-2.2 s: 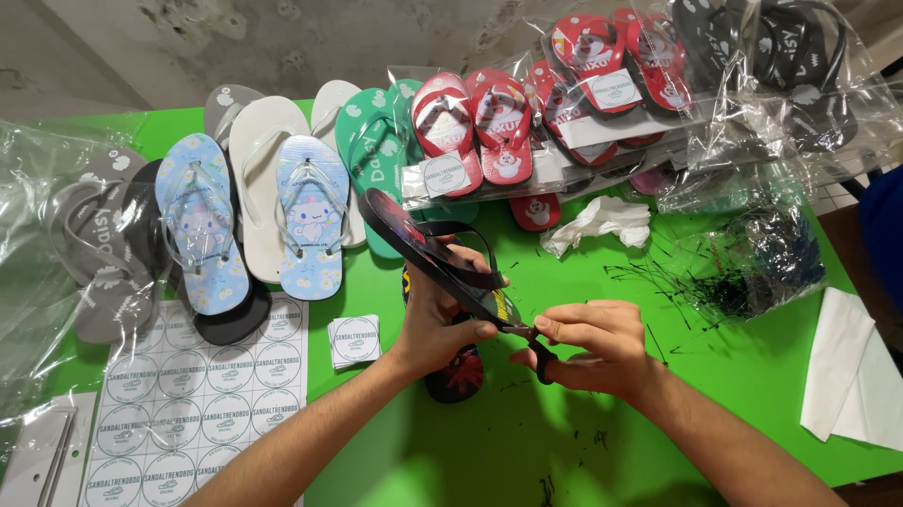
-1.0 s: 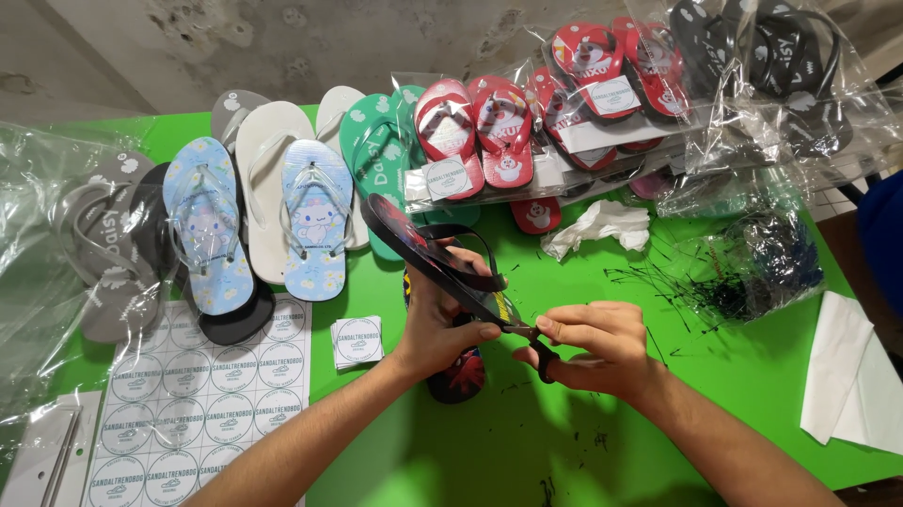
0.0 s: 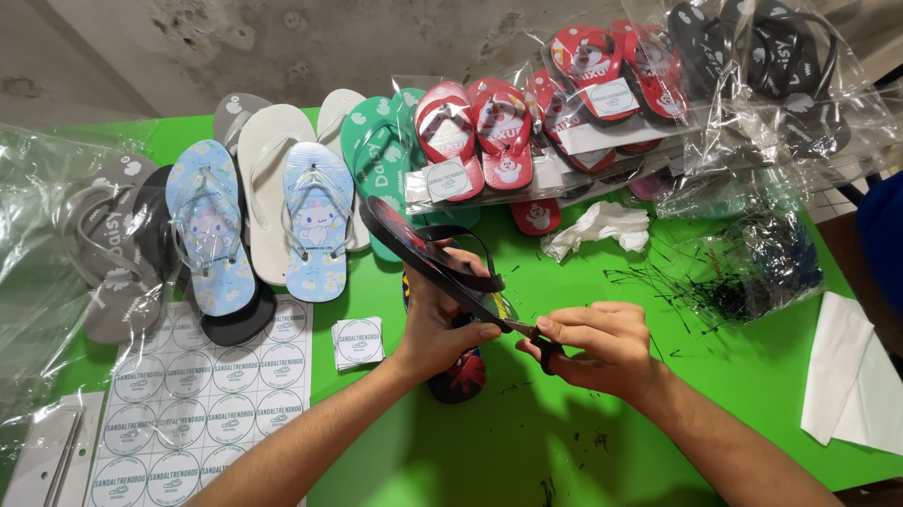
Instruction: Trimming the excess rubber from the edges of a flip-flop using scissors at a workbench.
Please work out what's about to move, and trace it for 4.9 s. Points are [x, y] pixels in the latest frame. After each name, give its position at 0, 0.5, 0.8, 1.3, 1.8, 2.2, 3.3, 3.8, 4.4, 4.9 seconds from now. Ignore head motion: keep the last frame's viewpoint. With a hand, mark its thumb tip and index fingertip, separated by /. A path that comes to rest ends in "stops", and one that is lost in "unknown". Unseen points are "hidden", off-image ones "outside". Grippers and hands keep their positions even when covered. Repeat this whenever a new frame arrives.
left hand: [501, 328]/[445, 240] [509, 332]/[453, 239] [513, 333]/[457, 240] [514, 333]/[461, 241] [506, 328]/[450, 240] [513, 332]/[453, 240] [518, 335]/[454, 242] stops

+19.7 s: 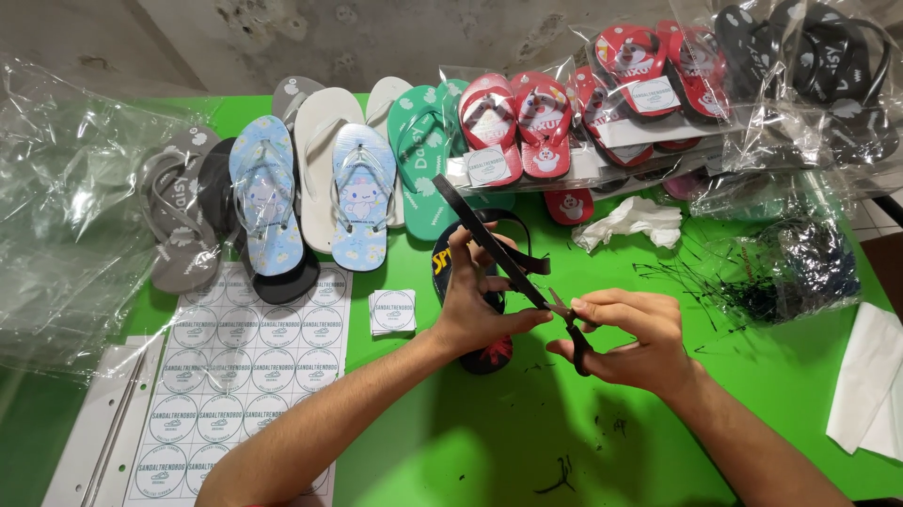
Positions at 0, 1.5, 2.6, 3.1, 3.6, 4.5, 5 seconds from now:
black Spider-Man flip-flop: [492, 244] [475, 238] [480, 239] stops
left hand: [552, 318]/[494, 222] [518, 299]/[488, 229] [525, 306]/[493, 240] [526, 310]/[496, 244] [527, 312]/[497, 243] [510, 304]/[496, 241] [512, 306]/[501, 233]

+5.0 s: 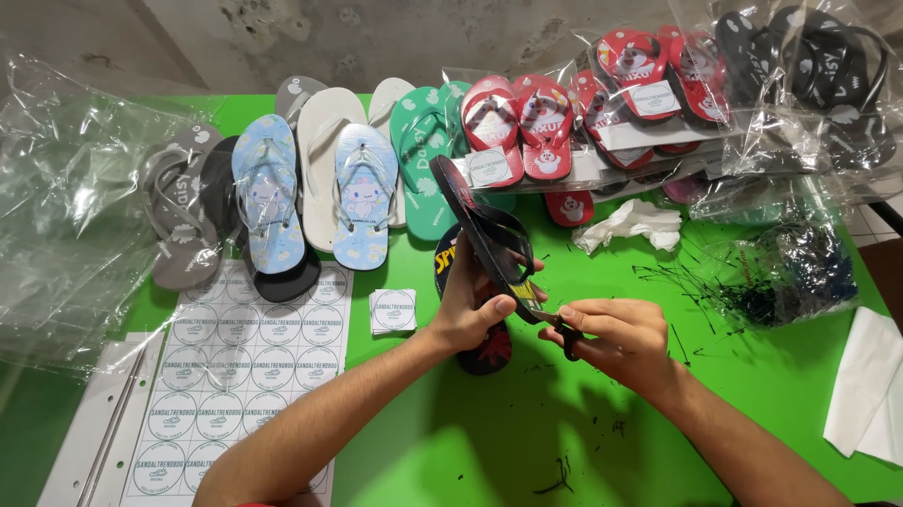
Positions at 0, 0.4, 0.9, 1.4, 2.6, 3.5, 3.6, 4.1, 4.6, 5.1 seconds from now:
black Spider-Man flip-flop: [488, 239] [483, 239] [483, 238] [481, 240] [483, 239] [505, 219] [512, 222] [535, 227] [542, 254] [530, 258]
black-handled scissors: [560, 325] [556, 330] [556, 329] [555, 330] [552, 332] [560, 310] [571, 295] [573, 290] [569, 297] [557, 303]
left hand: [512, 305]/[502, 233] [496, 297]/[501, 226] [517, 308]/[500, 230] [516, 308]/[499, 229] [506, 310]/[503, 238] [465, 269]/[516, 242] [460, 258]/[518, 232] [472, 214]/[525, 240] [494, 207]/[531, 253] [479, 257]/[496, 271]
right hand: [553, 327]/[556, 314] [545, 336]/[555, 314] [548, 329]/[551, 317] [547, 334]/[552, 311] [549, 333]/[547, 316] [549, 319]/[558, 297] [555, 308]/[570, 285] [568, 293]/[575, 276] [584, 291]/[578, 291] [576, 304]/[566, 300]

